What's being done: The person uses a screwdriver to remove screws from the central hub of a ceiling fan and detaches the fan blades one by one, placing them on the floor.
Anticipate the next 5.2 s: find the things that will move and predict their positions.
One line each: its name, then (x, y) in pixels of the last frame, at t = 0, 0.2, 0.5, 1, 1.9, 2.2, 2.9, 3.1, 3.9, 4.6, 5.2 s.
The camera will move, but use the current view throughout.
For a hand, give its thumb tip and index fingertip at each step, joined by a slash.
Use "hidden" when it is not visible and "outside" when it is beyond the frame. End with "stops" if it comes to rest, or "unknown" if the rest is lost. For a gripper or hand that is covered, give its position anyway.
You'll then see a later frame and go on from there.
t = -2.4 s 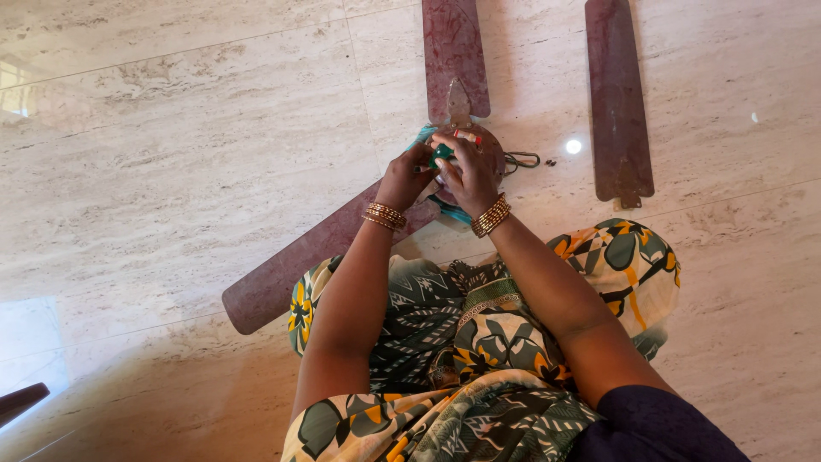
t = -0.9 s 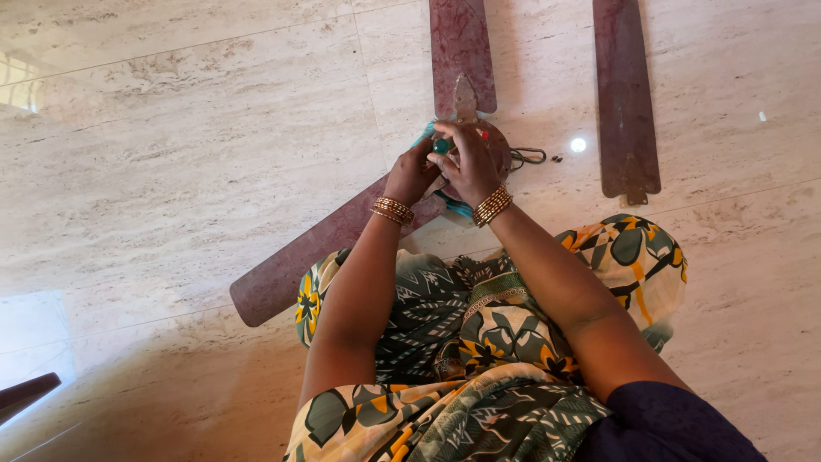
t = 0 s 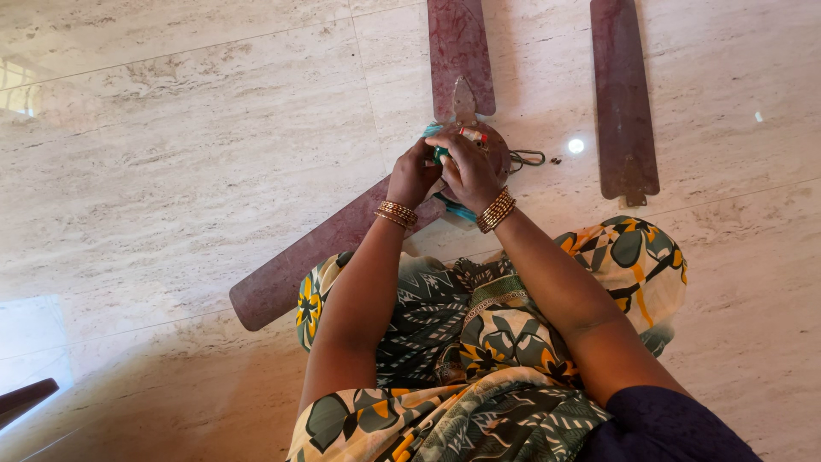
right hand: (442, 156)/(432, 138) (442, 155)/(432, 137) (443, 156)/(432, 138) (428, 154)/(438, 130) (433, 157)/(433, 128) (440, 152)/(435, 127) (445, 149)/(443, 120) (446, 157)/(439, 123) (434, 152)/(440, 114) (443, 151)/(441, 112) (441, 152)/(447, 111)

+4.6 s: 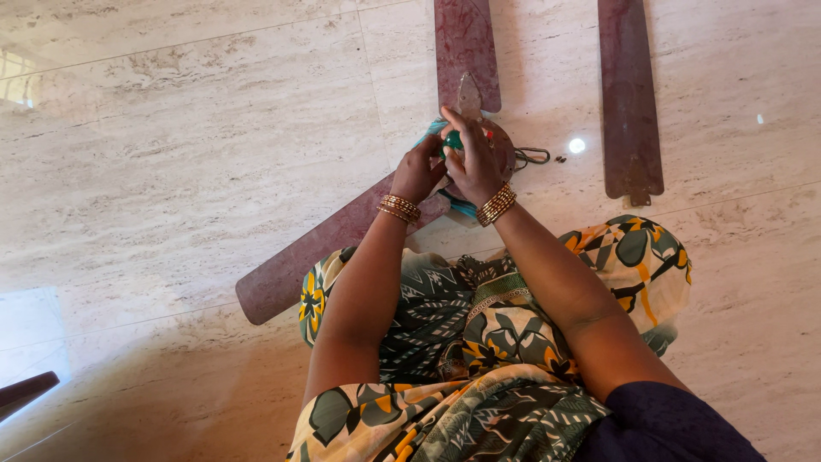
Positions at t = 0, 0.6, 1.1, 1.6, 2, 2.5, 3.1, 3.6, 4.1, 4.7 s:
green-handled screwdriver: (452, 141) (454, 139) (451, 141) (453, 143) (448, 142) (451, 141) (383, 122) (399, 122) (407, 147) (411, 150)
left hand: (448, 160)/(443, 142) (449, 160)/(443, 141) (448, 161)/(444, 139) (450, 160)/(442, 136) (448, 162)/(445, 140) (447, 161)/(444, 138) (402, 126)/(397, 119) (400, 142)/(395, 139) (414, 158)/(394, 164) (412, 164)/(395, 165)
right hand: (446, 147)/(445, 107) (444, 148)/(451, 107) (441, 153)/(451, 109) (448, 149)/(451, 107) (445, 153)/(453, 109) (447, 146)/(450, 108) (435, 159)/(436, 154) (435, 164)/(434, 155) (435, 165)/(431, 162) (435, 157)/(433, 156)

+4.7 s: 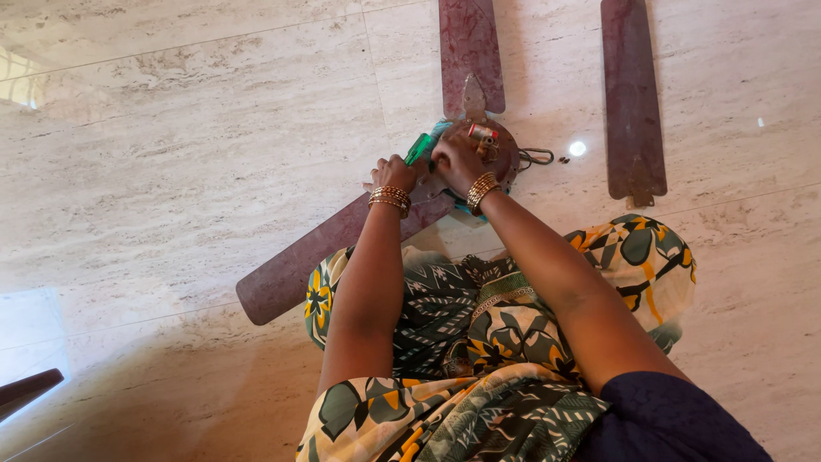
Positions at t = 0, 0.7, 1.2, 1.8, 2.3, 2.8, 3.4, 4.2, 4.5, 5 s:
right hand: (440, 158)/(438, 156) (446, 182)/(459, 163) (446, 186)/(452, 172) (445, 182)/(454, 174) (443, 181)/(451, 175) (465, 193)/(464, 191) (515, 197)/(516, 201) (539, 185)/(534, 181) (535, 189)/(534, 182) (530, 193)/(537, 185)

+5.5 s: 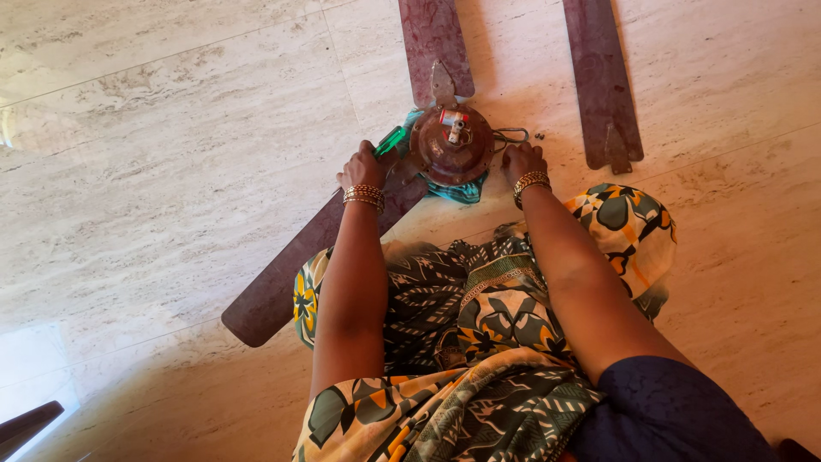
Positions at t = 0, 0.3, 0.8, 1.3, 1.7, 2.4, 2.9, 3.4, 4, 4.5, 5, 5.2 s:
green-handled screwdriver: (389, 142) (391, 146) (397, 144) (406, 138) (299, 116) (336, 117) (341, 119) (380, 127) (392, 140) (359, 141) (336, 137) (338, 131)
maroon fan blade: (312, 253) (302, 252) (289, 242) (310, 195) (589, 25) (631, 48) (607, 65) (613, 59) stops
ceiling fan motor hub: (452, 144) (452, 144) (452, 144) (452, 144) (452, 144) (452, 144) (452, 144) (452, 144) (443, 150) (409, 158) stops
left hand: (396, 153)/(374, 155) (392, 157)/(373, 155) (374, 153)/(376, 149) (383, 132)/(388, 131) (327, 129)/(319, 122) (354, 138)/(349, 132) (358, 140)/(354, 135) (393, 146)/(387, 150) (403, 159)/(393, 160) (369, 158)/(364, 164) (347, 152)/(345, 156) (350, 150)/(347, 154)
right hand: (506, 167)/(510, 160) (508, 160)/(511, 158) (499, 152)/(503, 150) (441, 179)/(434, 173) (620, 101)/(613, 97) (657, 138)/(654, 138) (622, 160)/(619, 177) (561, 125)/(562, 124) (484, 152)/(481, 131) (461, 171)/(453, 143) (508, 175)/(509, 156) (507, 168)/(501, 158)

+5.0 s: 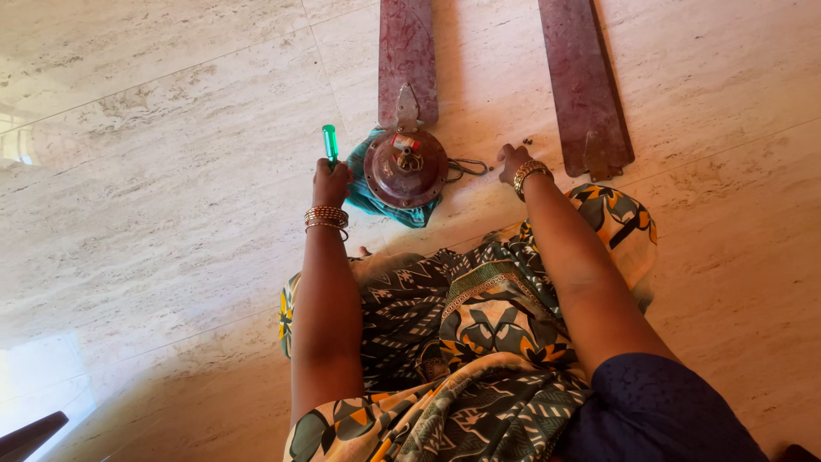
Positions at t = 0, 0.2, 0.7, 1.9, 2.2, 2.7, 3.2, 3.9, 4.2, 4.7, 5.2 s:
green-handled screwdriver: (331, 148) (332, 142) (371, 148) (378, 161) (346, 157) (362, 159) (360, 151) (342, 159) (340, 162) (355, 175) (355, 174)
teal cloth: (378, 203) (378, 203) (378, 203) (378, 203) (378, 203) (378, 203) (378, 203) (378, 203) (378, 203) (441, 221) (447, 211)
left hand: (342, 162)/(340, 166) (345, 160)/(343, 163) (381, 163)/(377, 166) (384, 174)/(385, 180) (366, 166)/(362, 175) (379, 172)/(368, 176) (376, 168)/(362, 168) (360, 177)/(346, 178) (360, 177)/(344, 179) (374, 188)/(368, 193) (375, 187)/(373, 197)
right hand: (504, 179)/(504, 160) (503, 172)/(496, 163) (445, 183)/(444, 147) (456, 186)/(452, 163) (452, 170)/(454, 149) (455, 160)/(452, 159) (452, 160)/(451, 150) (434, 171)/(432, 159) (433, 171)/(438, 153) (453, 164)/(457, 152) (480, 168)/(478, 156)

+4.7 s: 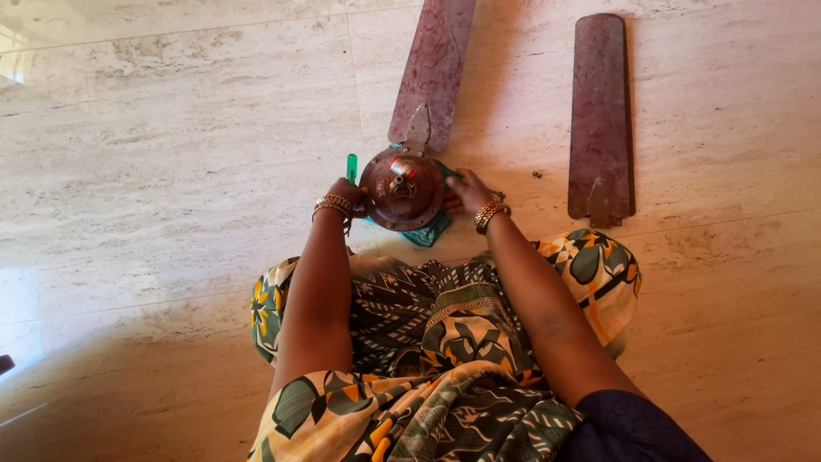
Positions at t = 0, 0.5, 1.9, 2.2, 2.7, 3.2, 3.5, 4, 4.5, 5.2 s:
green-handled screwdriver: (351, 171) (352, 169) (366, 142) (391, 141) (440, 167) (464, 152) (461, 151) (458, 150) (448, 149) (441, 154)
ceiling fan motor hub: (402, 189) (403, 187) (405, 200) (405, 200) (405, 200) (418, 198) stops
teal cloth: (430, 231) (435, 222) (425, 238) (428, 237) (439, 245) stops
left hand: (368, 187)/(361, 191) (369, 186)/(364, 195) (380, 156)/(389, 143) (405, 152)/(409, 142) (435, 176)/(443, 156) (391, 192)/(381, 147) (412, 206)/(391, 157) (409, 206)/(388, 159) (408, 207)/(390, 164) (409, 184)/(398, 155)
right hand: (448, 180)/(455, 171) (474, 190)/(474, 178) (443, 219)/(447, 222) (458, 216)/(471, 218) (444, 179)/(445, 142) (471, 153)/(469, 130) (468, 154)/(466, 129) (462, 154)/(461, 127) (437, 156)/(441, 131) (440, 146)/(432, 120)

